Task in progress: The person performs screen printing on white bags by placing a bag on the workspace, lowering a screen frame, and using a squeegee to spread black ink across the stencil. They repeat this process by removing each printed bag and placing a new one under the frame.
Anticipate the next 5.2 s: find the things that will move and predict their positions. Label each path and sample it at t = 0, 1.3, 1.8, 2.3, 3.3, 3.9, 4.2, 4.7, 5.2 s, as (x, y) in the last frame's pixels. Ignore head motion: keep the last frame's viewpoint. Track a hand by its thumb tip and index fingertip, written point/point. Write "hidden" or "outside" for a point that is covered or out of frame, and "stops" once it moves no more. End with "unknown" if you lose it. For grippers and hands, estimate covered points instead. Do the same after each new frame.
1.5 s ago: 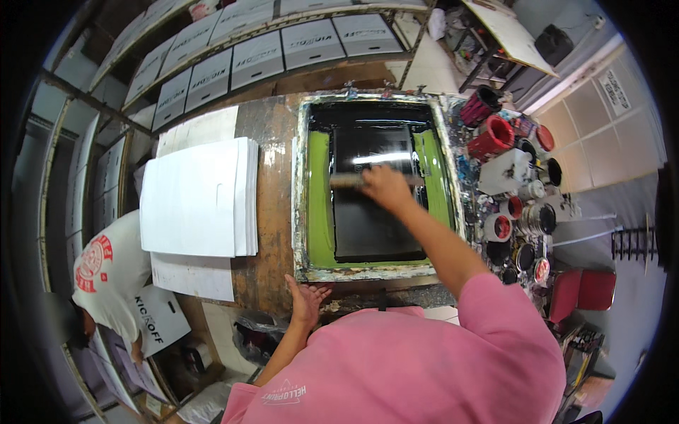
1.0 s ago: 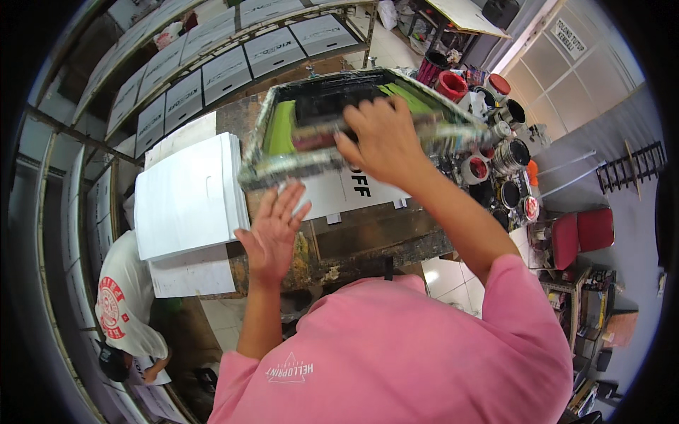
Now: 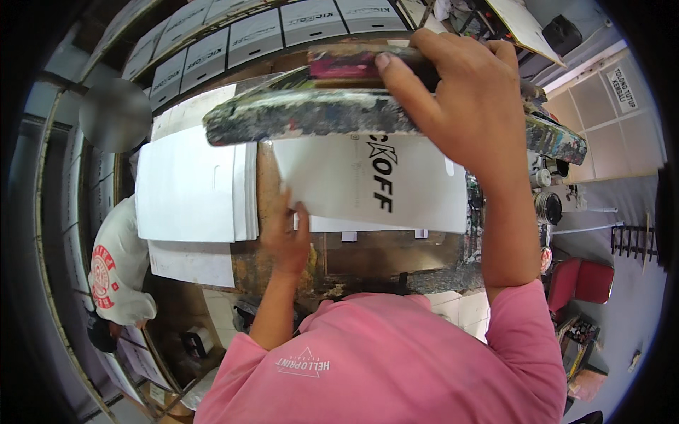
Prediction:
wooden squeegee: (393, 64) (398, 92) (385, 94) (387, 95) (389, 82) (388, 69) (388, 75) (378, 60) (409, 71)
ink-stained screen printing frame: (382, 104) (393, 110) (379, 113) (384, 108) (399, 107) (392, 103) (388, 109) (392, 108) (398, 100)
white plastic bag: (371, 180) (184, 192) (131, 278) (131, 278) (131, 278) hidden hidden hidden hidden
white plastic bag: (191, 191) hidden (191, 185) (188, 184) (181, 186) (323, 179) (330, 184) (364, 187) (379, 183)
left hand: (297, 206)/(284, 186) (217, 182)/(216, 180) (238, 178)/(230, 176) (233, 177)/(224, 168) (208, 160)/(201, 145) (406, 159)/(397, 149) (422, 156)/(419, 144) (462, 163)/(459, 147) (370, 158)/(358, 142)
right hand: (386, 65)/(422, 58) (411, 92)/(436, 77) (398, 93)/(431, 85) (399, 93)/(434, 92) (391, 72)/(424, 84) (383, 68)/(419, 70) (395, 61)/(428, 87) (369, 28)/(437, 83) (410, 54)/(452, 105)

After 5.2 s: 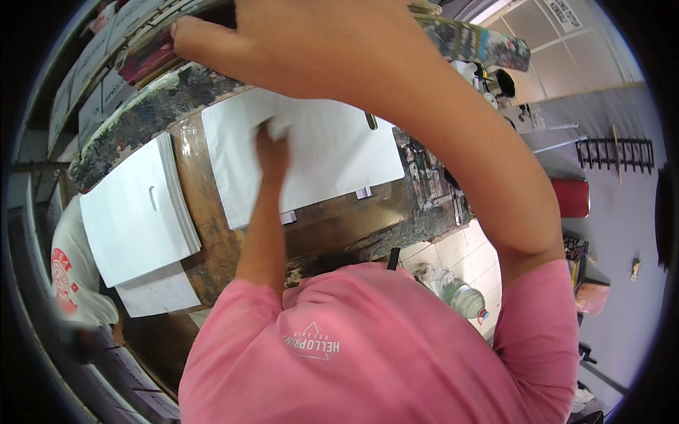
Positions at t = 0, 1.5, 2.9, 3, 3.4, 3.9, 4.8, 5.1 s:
wooden squeegee: (196, 32) (172, 9) (273, 143) (313, 190) (321, 208) (311, 174) (286, 111) (324, 204)
ink-stained screen printing frame: (255, 64) (201, 64) (279, 133) (286, 147) (296, 151) (296, 137) (296, 137) (301, 140)
white plastic bag: (302, 154) (305, 156) (274, 299) stops
left hand: (286, 130)/(269, 119) (316, 84)/(311, 65) (133, 291)/(184, 216) (174, 284)/(227, 245) (223, 258)/(254, 244) (231, 251)/(260, 256) (222, 273)/(251, 261) (209, 274)/(243, 245)
right hand: (185, 14)/(286, 39) (169, 1)/(278, 21) (262, 161)/(269, 88) (302, 206)/(299, 175) (313, 219)/(311, 199) (304, 191)/(297, 170) (270, 126)/(277, 111) (306, 224)/(317, 198)

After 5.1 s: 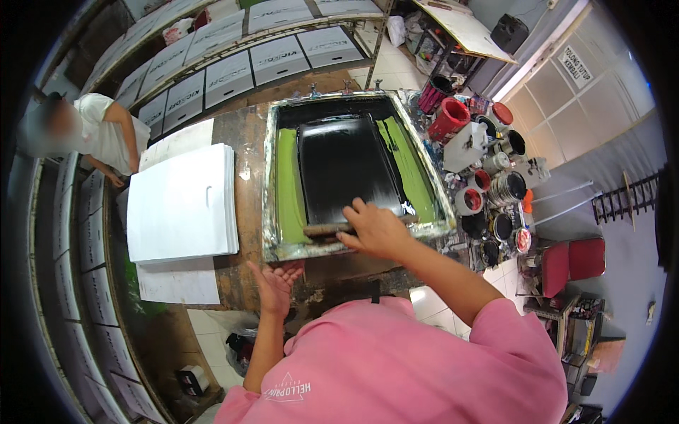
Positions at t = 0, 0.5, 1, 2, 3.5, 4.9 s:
wooden squeegee: (359, 226) (331, 126) (314, 72) (318, 63) (323, 77) (309, 60)
ink-stained screen printing frame: (350, 173) (340, 139) (325, 107) (329, 96) (332, 104) (336, 86)
white plastic bag: (327, 223) (327, 223) (332, 171) (316, 174) (257, 193) (128, 217)
white plastic bag: (178, 204) (178, 204) (178, 204) (178, 204) (178, 204) (321, 188)
left hand: (245, 264)/(279, 255) (303, 225)/(283, 198) (324, 237)/(297, 223) (278, 213)/(264, 212) (187, 218)/(193, 216) (382, 187)/(370, 153)
right hand: (341, 239)/(354, 221) (319, 127)/(349, 121) (308, 70)/(345, 68) (306, 63)/(346, 58) (311, 76)/(358, 75) (308, 52)/(347, 67)

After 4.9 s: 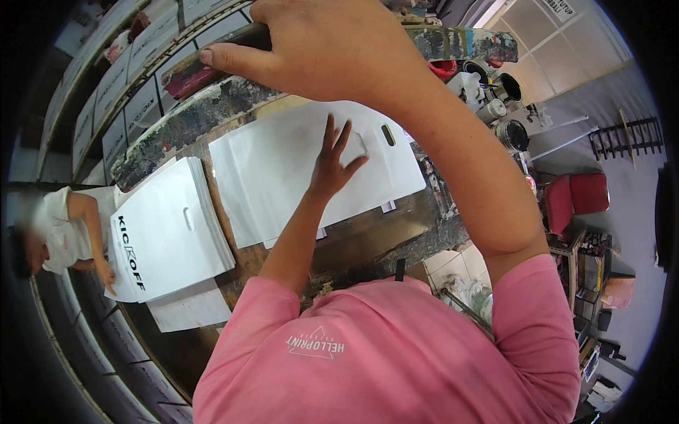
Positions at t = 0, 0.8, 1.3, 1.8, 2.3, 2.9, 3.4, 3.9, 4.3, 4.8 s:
wooden squeegee: (228, 58) (212, 79) (204, 102) (230, 104) (253, 106) (352, 230) (310, 125) (336, 178) (337, 200) (272, 106)
ink-stained screen printing frame: (281, 76) (271, 94) (275, 103) (270, 113) (298, 128) (327, 159) (325, 160) (325, 160) (328, 148) (308, 115)
white plastic bag: (302, 175) (321, 167) (326, 167) (320, 168) (321, 202) hidden hidden hidden hidden (325, 181)
left hand: (370, 161)/(348, 124) (375, 222)/(356, 188) (378, 221)/(360, 188) (380, 221)/(370, 194) (282, 234)/(261, 192) (263, 259)/(292, 252) (266, 274)/(294, 275) (262, 277)/(289, 271) (212, 294)/(251, 247) (318, 240)/(283, 225)
right hand: (217, 50)/(289, 46) (207, 53)/(298, 71) (216, 63)/(306, 73) (230, 77)/(303, 64) (253, 109)/(296, 66) (345, 246)/(340, 229) (301, 138)/(297, 123) (319, 192)/(327, 178) (326, 217)/(335, 190) (260, 118)/(303, 87)

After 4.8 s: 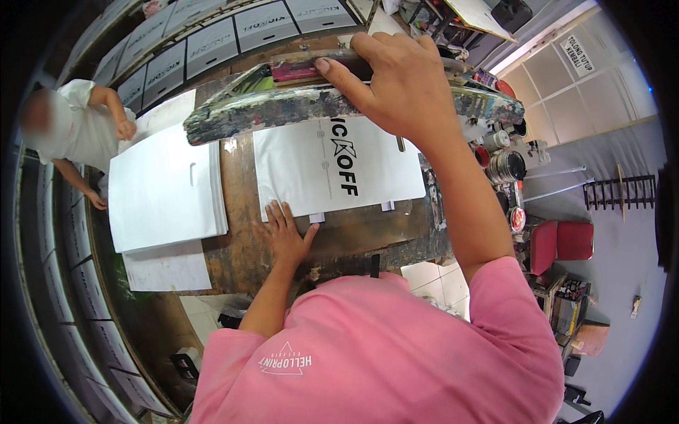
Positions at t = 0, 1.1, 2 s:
wooden squeegee: (334, 69) (337, 46) (326, 92)
ink-stained screen printing frame: (345, 98) (342, 72) (338, 152)
white plastic bag: (337, 167) (173, 192) (70, 200)
left hand: (314, 225)/(283, 204) (120, 223)/(104, 219) (261, 245)/(289, 250)
right hand: (325, 73)/(362, 64) (333, 45)/(364, 20) (318, 97)/(315, 89)

